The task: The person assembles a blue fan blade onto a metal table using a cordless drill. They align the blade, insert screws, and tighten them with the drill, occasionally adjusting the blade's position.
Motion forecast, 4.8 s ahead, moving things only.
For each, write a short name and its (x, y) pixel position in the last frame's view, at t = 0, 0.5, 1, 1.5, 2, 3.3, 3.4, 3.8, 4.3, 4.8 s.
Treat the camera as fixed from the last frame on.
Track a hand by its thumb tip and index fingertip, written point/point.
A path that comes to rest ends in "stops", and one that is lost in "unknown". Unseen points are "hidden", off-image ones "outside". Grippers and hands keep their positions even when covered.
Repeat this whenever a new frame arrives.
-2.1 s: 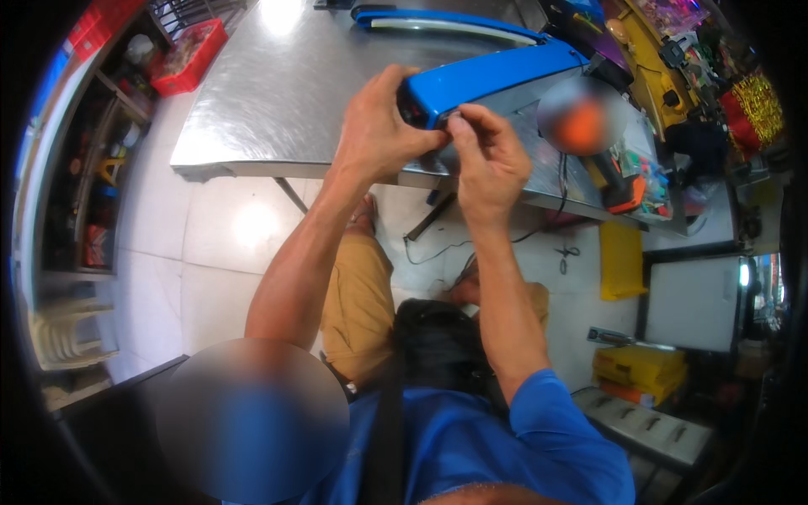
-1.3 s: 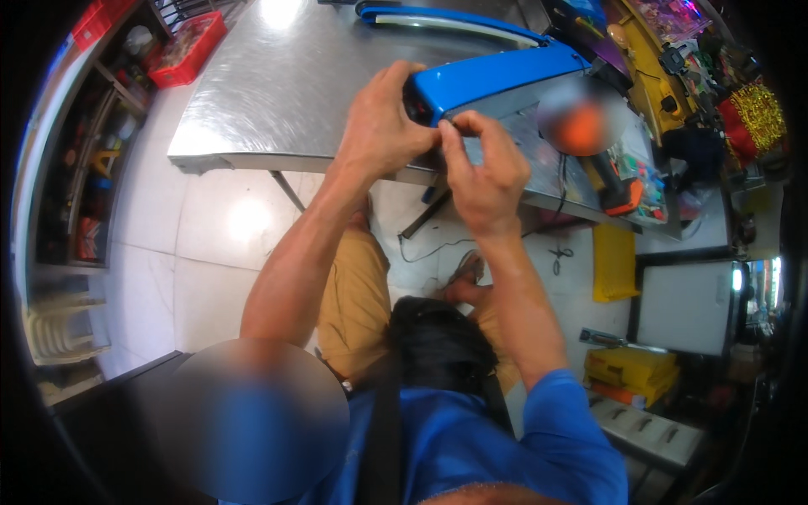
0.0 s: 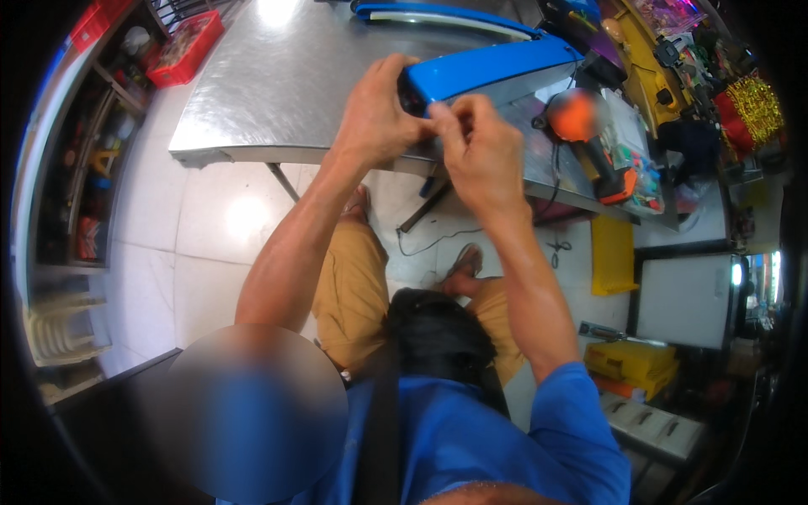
orange and black cordless drill: (590, 141) (590, 141) (592, 145) (638, 181) (500, 237) (501, 228) (503, 228) stops
right hand: (443, 107)/(455, 123) (438, 101)/(451, 113) (590, 150)/(603, 115) (606, 183)/(614, 157) (476, 246)/(510, 186) (474, 239)/(503, 172) (479, 236)/(506, 168) (478, 226)/(508, 164) (482, 237)/(518, 192) (473, 242)/(494, 184)

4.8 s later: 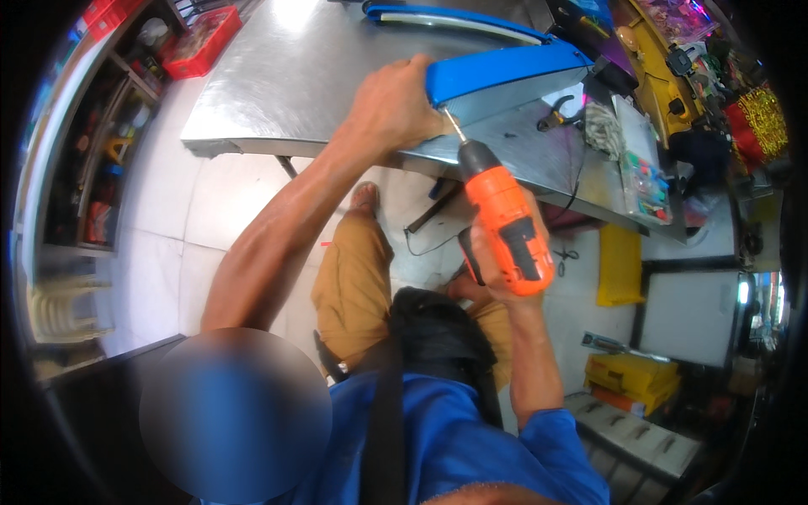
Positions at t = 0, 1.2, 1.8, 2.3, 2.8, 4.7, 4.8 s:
orange and black cordless drill: (505, 222) (605, 163) stops
left hand: (451, 125)/(425, 70) (440, 122)/(443, 68) (433, 126)/(443, 80) (439, 136)/(437, 80) (427, 122)/(436, 78) (443, 145)/(436, 79) (443, 145)/(436, 79)
right hand: (471, 240)/(495, 183) (592, 172)/(606, 131) (455, 120)/(462, 110) (457, 122)/(463, 114) (456, 128)/(465, 126) (452, 122)/(458, 127) (454, 120)/(460, 126)

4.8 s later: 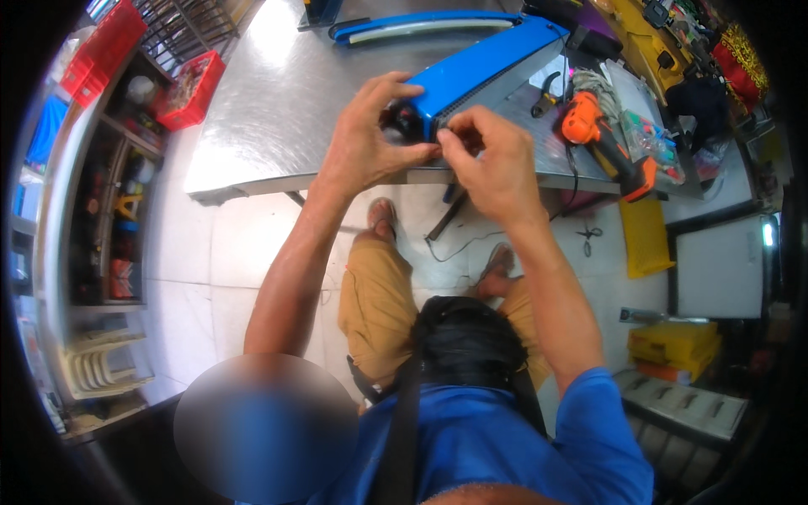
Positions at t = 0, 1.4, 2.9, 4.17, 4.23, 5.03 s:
blue metal sealer housing: (481, 67) (459, 64) (478, 58) (471, 66) stops
left hand: (439, 153)/(417, 89) (396, 129)/(381, 84) (421, 141)/(388, 88) (440, 140)/(402, 79) stops
right hand: (442, 127)/(450, 131) (447, 151)/(458, 156) (425, 131)/(430, 130) (444, 122)/(442, 137) stops

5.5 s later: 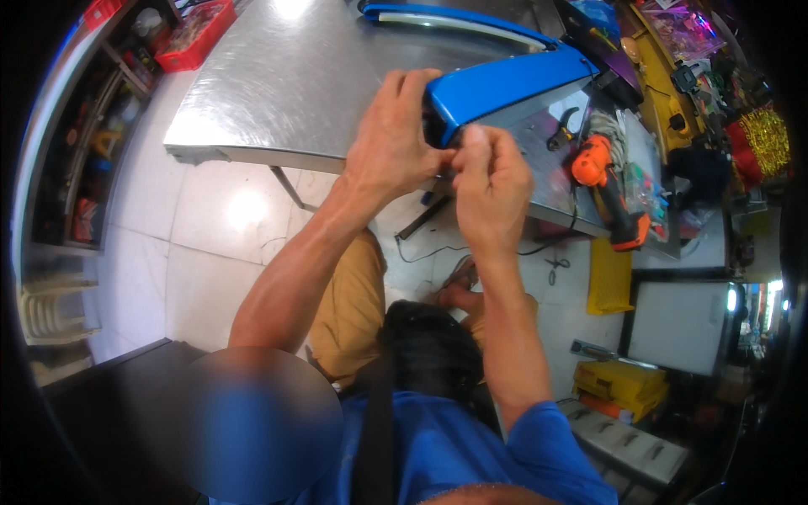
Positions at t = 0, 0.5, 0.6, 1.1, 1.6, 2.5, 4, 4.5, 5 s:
blue metal sealer housing: (510, 82) (512, 83) (511, 84) (519, 84) (520, 88) stops
gray perforated base plate: (523, 110) (525, 110) (525, 111) (531, 111) (532, 116) (533, 118) (530, 117) (535, 118) (537, 119)
left hand: (459, 146)/(435, 77) (456, 145)/(434, 77) (457, 144)/(434, 76) (430, 152)/(448, 85) (445, 159)/(445, 91) (451, 172)/(451, 92) (448, 160)/(441, 89) (453, 163)/(449, 91) (448, 161)/(457, 103)
right hand: (464, 130)/(462, 143) (462, 132)/(462, 145) (466, 132)/(466, 144) (469, 132)/(464, 149) (470, 146)/(479, 146) (478, 155)/(486, 149) (466, 150)/(477, 149) (476, 153)/(486, 158) (478, 152)/(484, 159)

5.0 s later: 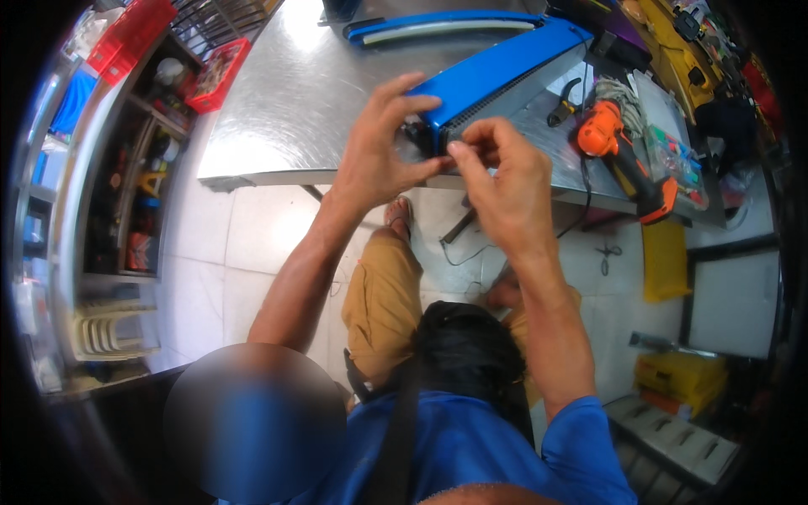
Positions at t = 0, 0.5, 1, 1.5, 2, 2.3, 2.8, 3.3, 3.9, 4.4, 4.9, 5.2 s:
left hand: (443, 158)/(434, 100) (455, 150)/(436, 76) (459, 153)/(442, 79) (460, 153)/(444, 82) (462, 150)/(445, 83) (461, 146)/(443, 82) (463, 144)/(444, 81) (462, 145)/(444, 82) (465, 147)/(444, 83) (462, 145)/(443, 83) (467, 149)/(445, 84) (463, 143)/(445, 81)
right hand: (457, 142)/(468, 148) (458, 144)/(469, 145) (465, 143)/(474, 141) (468, 142)/(472, 137) (458, 137)/(464, 139) (456, 133)/(453, 146) (457, 132)/(456, 146) (469, 127)/(452, 156) (455, 133)/(458, 142) (452, 136)/(461, 143) (457, 134)/(465, 135) (460, 134)/(468, 135)

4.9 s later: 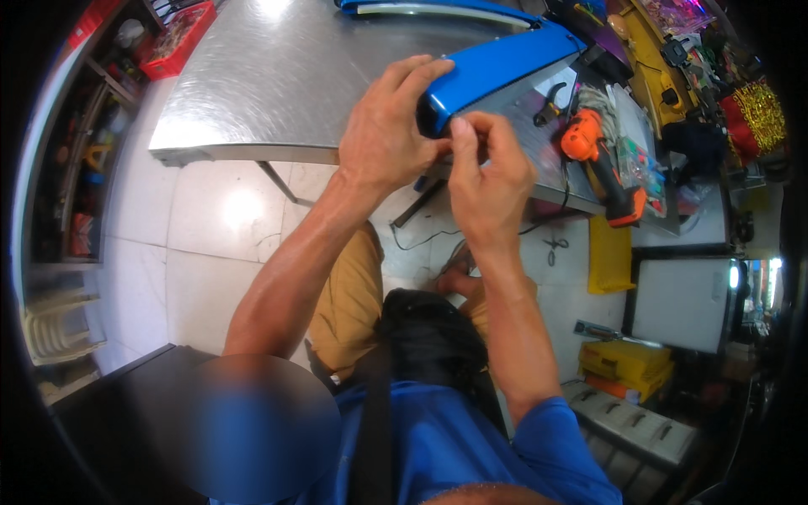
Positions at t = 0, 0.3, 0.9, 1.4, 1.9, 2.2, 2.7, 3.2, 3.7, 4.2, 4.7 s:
left hand: (455, 136)/(446, 67) (452, 130)/(448, 65) (450, 127)/(448, 61) (419, 138)/(446, 71) (422, 132)/(432, 72) (423, 133)/(427, 72) (432, 140)/(437, 74) (442, 144)/(439, 74) (463, 172)/(459, 143) (461, 167)/(455, 143) (448, 159)/(445, 138)
right hand: (457, 122)/(464, 123) (461, 122)/(467, 124) (453, 121)/(460, 121) (452, 128)/(462, 117) (458, 131)/(470, 126) (451, 133)/(462, 123) (467, 148)/(482, 145) (476, 143)/(482, 134) (483, 154)/(493, 145) (482, 152)/(493, 142) (475, 143)/(469, 154)

